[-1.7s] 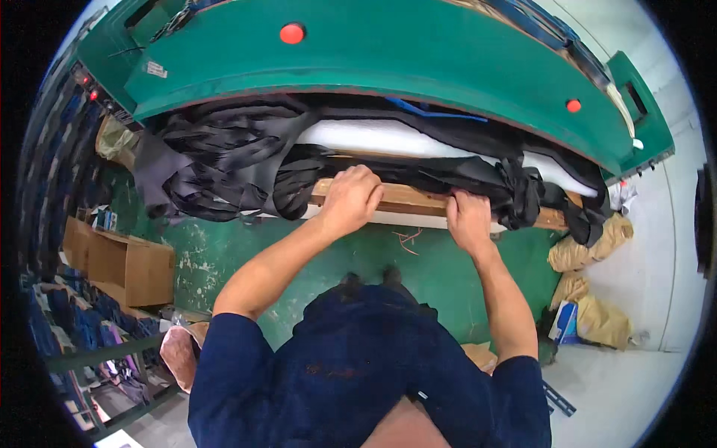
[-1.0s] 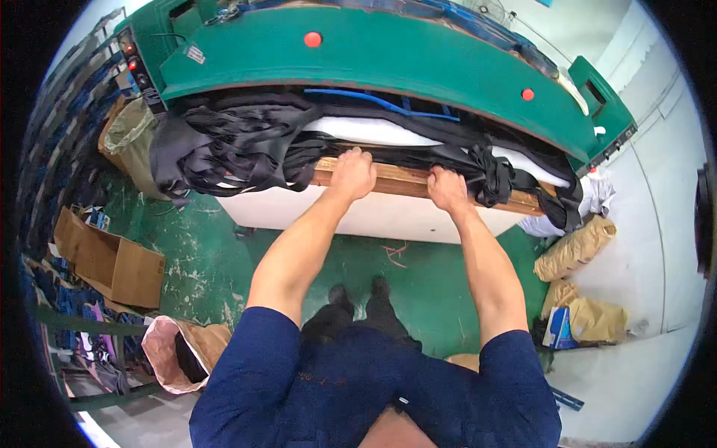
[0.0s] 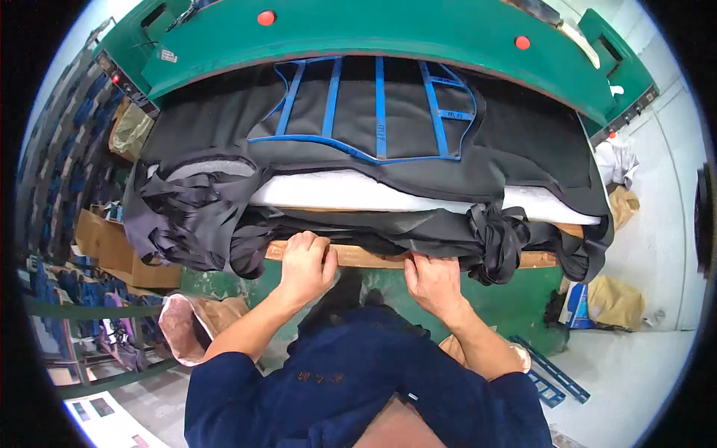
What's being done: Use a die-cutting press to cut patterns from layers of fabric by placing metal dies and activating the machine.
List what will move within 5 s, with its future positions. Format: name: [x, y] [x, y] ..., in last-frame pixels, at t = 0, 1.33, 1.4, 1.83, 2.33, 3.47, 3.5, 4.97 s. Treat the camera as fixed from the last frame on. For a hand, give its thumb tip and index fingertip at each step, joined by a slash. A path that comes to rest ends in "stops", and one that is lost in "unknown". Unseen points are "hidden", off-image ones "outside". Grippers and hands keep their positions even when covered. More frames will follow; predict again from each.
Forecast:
wooden sliding press tray with black fabric layers: [375, 259] [356, 280] stops
large blue metal cutting die: [364, 109] [354, 104] [355, 103] [345, 91] [358, 107] outside outside outside
left hand: [332, 251]/[327, 245] [306, 151]/[301, 148] [305, 147]/[300, 144] [303, 145]/[299, 141] [304, 160]/[297, 151] [277, 49]/[266, 37] [276, 29]/[266, 17] [185, 156]/[178, 146]
right hand: [409, 263]/[412, 245] [386, 145]/[404, 142] [386, 141]/[405, 141] [409, 127]/[423, 122] [438, 125]/[450, 123] [490, 7]/[508, 14] outside/[502, 2] outside

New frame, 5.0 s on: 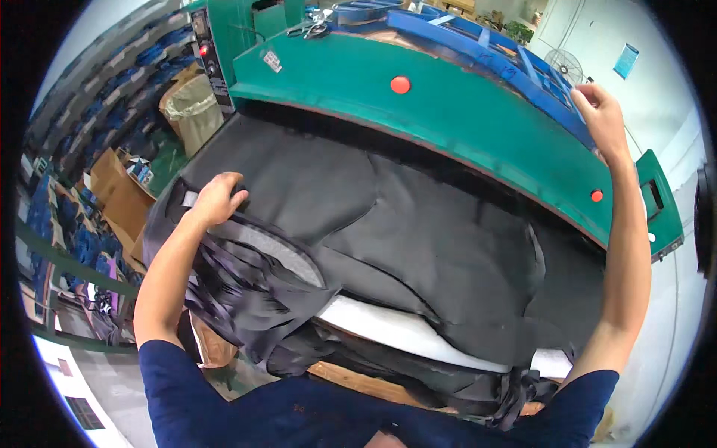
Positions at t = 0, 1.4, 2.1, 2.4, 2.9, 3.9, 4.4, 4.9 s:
small oval blue metal cutting die: hidden hidden [291, 170] [291, 178] [290, 192] [282, 198] stops
left hand: [243, 195]/[239, 178] [219, 170]/[229, 163] [220, 161]/[222, 147] [249, 189]/[258, 169] [254, 209]/[254, 199] [229, 173]/[221, 155] [223, 174]/[219, 156] [222, 176]/[219, 156]
right hand: [573, 92]/[575, 91] [336, 3]/outside [298, 225]/[290, 205] [305, 227]/[298, 212] [321, 231]/[313, 216] [354, 213]/[351, 205] [356, 204]/[355, 197] [358, 203]/[357, 197]

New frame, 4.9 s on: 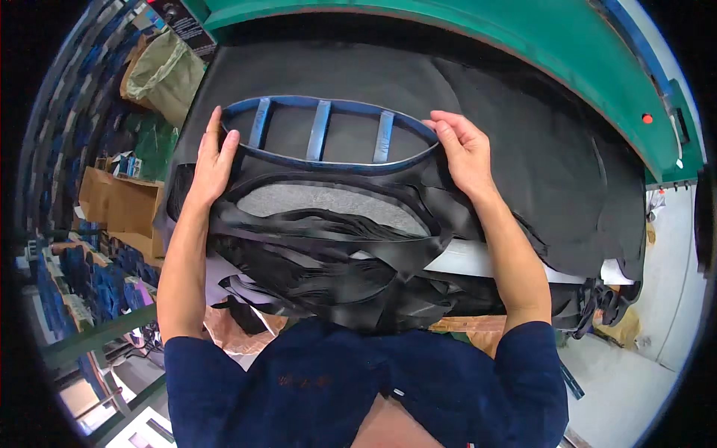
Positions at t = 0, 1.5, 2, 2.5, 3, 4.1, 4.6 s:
wooden sliding press tray with black fabric layers: [465, 325] [465, 325] [465, 325] [465, 325] [479, 311] [452, 287] [450, 285]
small oval blue metal cutting die: [322, 132] [339, 116] [340, 110] [320, 123] [320, 123] [318, 110] [318, 111]
left hand: [233, 132]/[217, 108] [250, 124]/[229, 99] [254, 117]/[224, 96] [382, 301]/[377, 286] [383, 298]/[387, 292] [304, 141]/[295, 118] [309, 136]/[295, 118]
right hand: [438, 122]/[430, 113] [449, 115]/[444, 108] [528, 222]/[526, 210] [569, 308]/[573, 299] [566, 295]/[569, 289] [552, 290]/[556, 284] [550, 291]/[554, 284]

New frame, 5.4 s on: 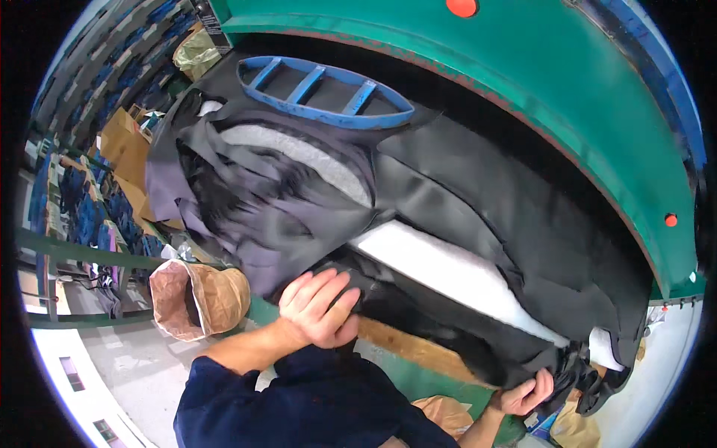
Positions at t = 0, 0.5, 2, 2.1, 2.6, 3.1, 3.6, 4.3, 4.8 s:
wooden sliding press tray with black fabric layers: [414, 351] [428, 315] [473, 318] [473, 318] [473, 318] [473, 318] [473, 318] [491, 291] [482, 273]
large blue metal cutting die: [655, 62] [655, 62] [655, 62] [655, 62] [597, 44] [611, 32] hidden hidden hidden
left hand: [348, 314]/[352, 290] [367, 268]/[368, 253] [444, 84]/[438, 77] [483, 33]/[478, 31] [570, 9]/outside [571, 6]/outside unknown
right hand: [533, 383]/[543, 373] [540, 346]/[545, 338] [669, 271]/[659, 281] [682, 266]/[673, 280] [687, 175]/[687, 160] [676, 140]/[678, 130] unknown

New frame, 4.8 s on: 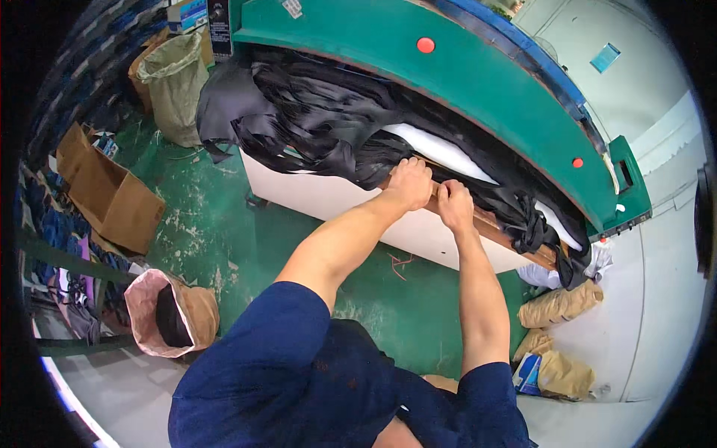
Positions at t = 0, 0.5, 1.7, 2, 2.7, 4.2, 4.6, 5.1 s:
wooden sliding press tray with black fabric layers: [443, 199] [454, 245] [424, 255] stops
small oval blue metal cutting die: hidden [345, 86] [345, 86] [320, 89] [314, 94] [352, 89] [348, 85] [354, 82]
left hand: [428, 185]/[420, 178] [425, 225]/[416, 218] [308, 111]/[316, 92] [273, 111]/[272, 82] [270, 116]/[267, 86] [275, 86]/[266, 72] [289, 75]/[282, 71] [287, 74]/[283, 69]
right hand: [443, 185]/[444, 187] [438, 229]/[442, 224] [403, 176]/[401, 170] [311, 117]/[303, 111] [304, 117]/[296, 112] [388, 102]/[398, 108] [381, 98]/[388, 106] [415, 118]/[415, 117]

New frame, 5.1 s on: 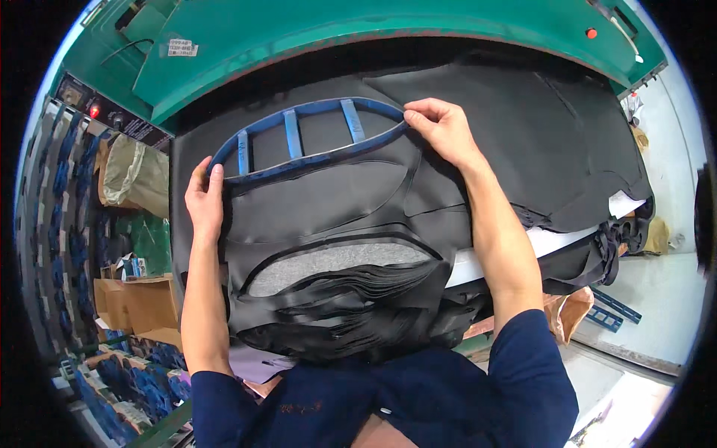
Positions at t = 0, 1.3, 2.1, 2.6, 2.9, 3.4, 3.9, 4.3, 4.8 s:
small oval blue metal cutting die: [295, 137] [299, 137] [465, 116] [409, 102] [330, 122] [298, 138] stops
left hand: [217, 167]/[209, 158] [245, 174]/[213, 153] [323, 144]/[299, 113] [294, 114]/[285, 95] [208, 149]/[218, 139] [226, 159]/[223, 145] [224, 159]/[221, 147] [225, 157]/[224, 146] [229, 155]/[226, 143]
right hand: [406, 115]/[404, 109] [291, 144]/[312, 122] [479, 121]/[495, 106] [421, 102]/[442, 85] [323, 120]/[346, 97] [291, 142]/[311, 115] [416, 121]/[413, 107] [413, 127]/[409, 117] [415, 125]/[411, 116]

